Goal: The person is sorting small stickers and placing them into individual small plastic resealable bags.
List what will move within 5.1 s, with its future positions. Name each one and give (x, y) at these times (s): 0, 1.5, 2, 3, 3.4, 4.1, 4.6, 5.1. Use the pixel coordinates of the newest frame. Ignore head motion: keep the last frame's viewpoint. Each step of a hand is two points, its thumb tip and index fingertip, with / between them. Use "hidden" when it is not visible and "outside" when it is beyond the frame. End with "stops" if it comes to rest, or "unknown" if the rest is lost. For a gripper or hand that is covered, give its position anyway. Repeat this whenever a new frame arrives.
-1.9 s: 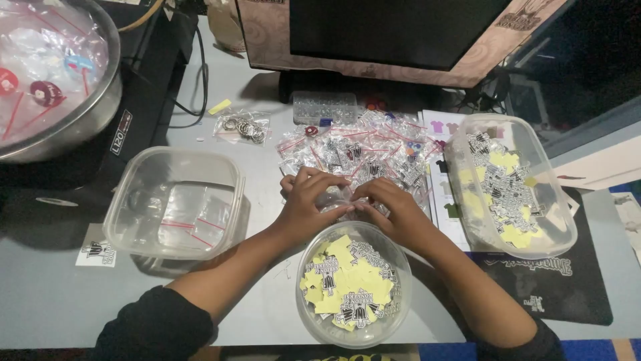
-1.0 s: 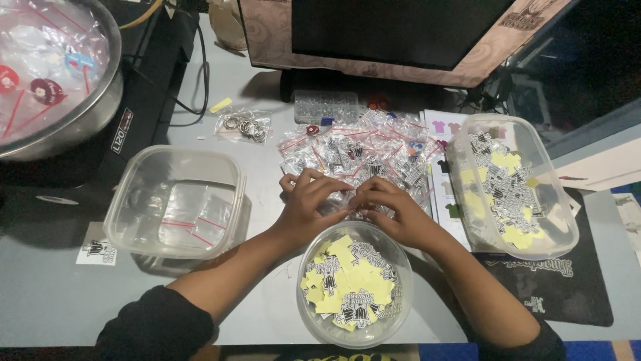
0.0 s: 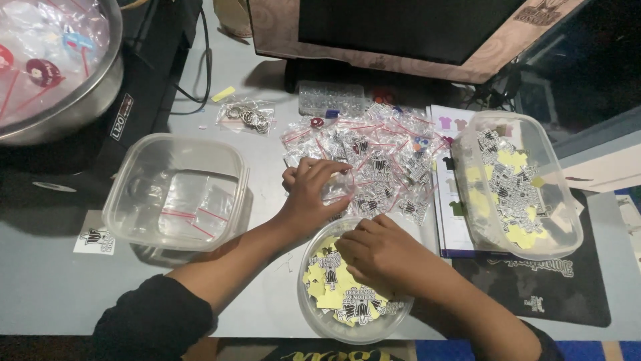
small clear zip bag with red seal: (338, 189) (348, 191) (347, 193) (352, 195) (351, 196) (354, 193) (357, 189) (349, 196)
left hand: (353, 197)/(351, 171) (353, 203)/(358, 174) (353, 202)/(356, 177) (355, 207)/(359, 180) (355, 207)/(361, 182) (355, 206)/(360, 179) (350, 188)/(354, 170) (351, 186)/(355, 183)
right hand: (352, 264)/(347, 256) (367, 196)/(369, 189) (371, 199)/(370, 194) (378, 202)/(378, 199) (376, 204)/(375, 201) (373, 200)/(377, 196) (376, 196)/(380, 191) (367, 191)/(366, 185)

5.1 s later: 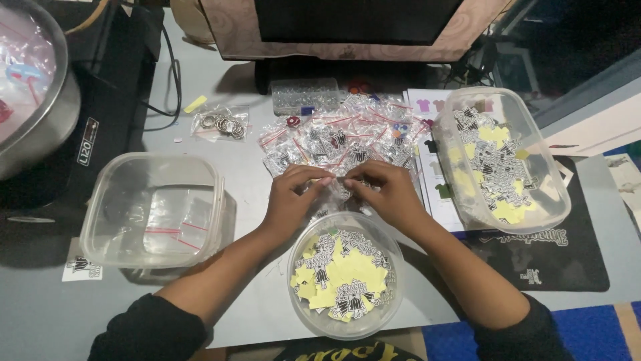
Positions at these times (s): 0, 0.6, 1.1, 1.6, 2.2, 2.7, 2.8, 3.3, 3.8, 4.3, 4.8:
black-and-white logo sticker: (340, 185) hidden hidden hidden hidden (354, 182) (354, 183) (352, 182) (350, 181) (349, 180) (341, 177)
left hand: (329, 180)/(333, 177) (338, 187)/(342, 184) (337, 186)/(341, 184) (338, 188)/(339, 183) (341, 193)/(342, 187) (335, 185)/(336, 182) (336, 185)/(337, 182) (333, 181)/(332, 173) (337, 185)/(336, 179) (338, 189)/(333, 171) (336, 192)/(320, 158)
right hand: (345, 184)/(344, 178) (352, 191)/(348, 185) (352, 192)/(345, 188) (340, 195)/(342, 190) (342, 198)/(350, 194) (337, 192)/(335, 186) (336, 193)/(336, 187) (337, 186)/(341, 182) (339, 184)/(345, 181) (345, 190)/(344, 180) (340, 187)/(341, 175)

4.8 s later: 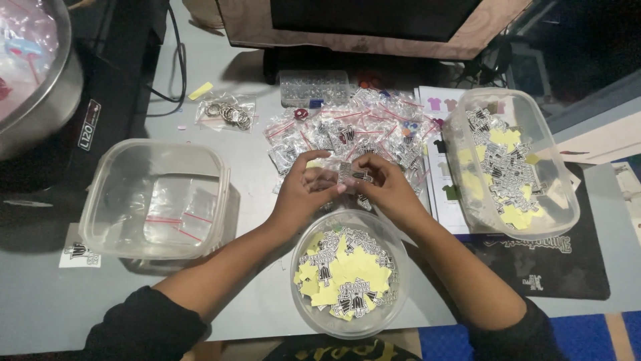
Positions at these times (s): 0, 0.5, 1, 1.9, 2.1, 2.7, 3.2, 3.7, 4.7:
small clear zip bag with red seal: (333, 178) (331, 172) (331, 174) (336, 186) (335, 186) (325, 187) (328, 185) (335, 185) (342, 189)
black-and-white logo sticker: (351, 174) (338, 171) (327, 172) hidden hidden hidden hidden hidden hidden
black-and-white logo sticker: hidden hidden hidden hidden hidden hidden (341, 250) (350, 181) (348, 186)
left hand: (346, 189)/(330, 154) (339, 182)/(323, 149) (340, 183)/(329, 152) (350, 206)/(350, 170) (347, 201)/(347, 167) (342, 197)/(337, 168) (341, 197)/(338, 167) (345, 200)/(342, 167) (351, 207)/(351, 174)
right hand: (348, 184)/(350, 172) (347, 180)/(351, 174) (348, 185)/(348, 179) (356, 188)/(353, 177) (353, 177)/(350, 176) (333, 275)/(336, 260) (344, 259)/(342, 249) (359, 178)/(363, 173) (346, 188)/(353, 183)

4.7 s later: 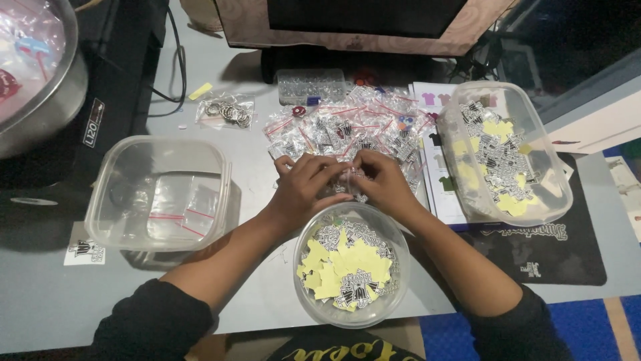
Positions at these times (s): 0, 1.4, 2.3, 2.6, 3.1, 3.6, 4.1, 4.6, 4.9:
small clear zip bag with red seal: (340, 182) (341, 178) (341, 170) (338, 178) (329, 174) (329, 175) (333, 175) (338, 181) (340, 183)
left hand: (350, 198)/(348, 166) (339, 177)/(339, 155) (327, 168)/(328, 153) (348, 196)/(348, 159) (343, 188)/(341, 158) (343, 189)/(341, 157) (343, 188)/(341, 157) (345, 194)/(345, 165) (347, 198)/(349, 168)
right hand: (344, 181)/(351, 176) (360, 177)/(357, 170) (363, 172)/(357, 157) (352, 185)/(350, 162) (320, 270)/(305, 249) (358, 188)/(361, 177) (349, 181)/(355, 174) (353, 183)/(355, 179) (353, 184)/(356, 177)

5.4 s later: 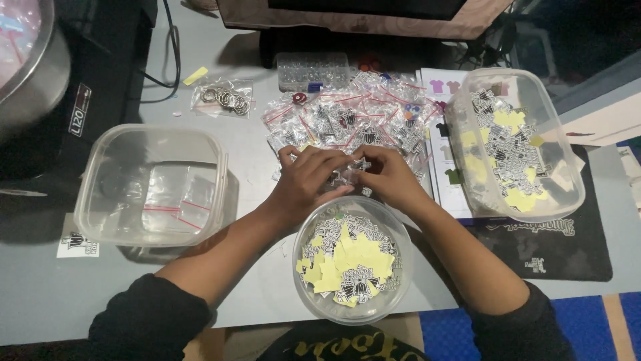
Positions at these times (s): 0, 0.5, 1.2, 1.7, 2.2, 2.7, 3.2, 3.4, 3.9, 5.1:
small clear zip bag with red seal: (343, 176) (344, 176) (344, 176) (338, 169) (345, 170) (353, 163) (363, 161) (363, 173) (346, 190) (346, 190)
small clear zip bag with red seal: (197, 199) (197, 199) (197, 199) (197, 199) (197, 199) (197, 199) (197, 199) (197, 199) (197, 199) (331, 167)
left hand: (350, 190)/(351, 158) (354, 189)/(352, 160) (344, 175)/(344, 170) (334, 166)/(340, 150) (342, 169)/(345, 156) (334, 166)/(339, 152) (333, 174)/(343, 158) (324, 164)/(340, 155) (152, 171)/(167, 157) (312, 174)/(311, 169)
right hand: (349, 179)/(345, 165) (348, 176)/(351, 167) (351, 182)/(352, 176) (365, 170)/(361, 162) (365, 165)/(358, 159) (375, 147)/(375, 142) (381, 137)/(392, 121) (388, 140)/(399, 126) (352, 176)/(356, 131) (385, 160)/(384, 150)

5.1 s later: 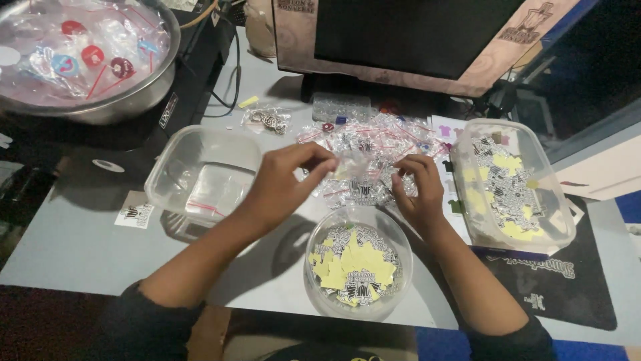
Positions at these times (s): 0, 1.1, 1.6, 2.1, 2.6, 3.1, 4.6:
small clear zip bag with red seal: (350, 165) (365, 190) (363, 185) (364, 180) (367, 181) (367, 185) (360, 182)
left hand: (335, 165)/(335, 162) (362, 184)/(369, 179) (365, 190)/(364, 185) (362, 195)/(360, 189) (366, 197)/(362, 193) (364, 197)/(359, 198) (342, 162)/(338, 149)
right hand: (393, 174)/(393, 166) (366, 186)/(372, 180) (358, 193)/(363, 190) (362, 195)/(370, 194) (364, 195)/(367, 201) (367, 196)/(369, 204) (383, 176)/(379, 186)

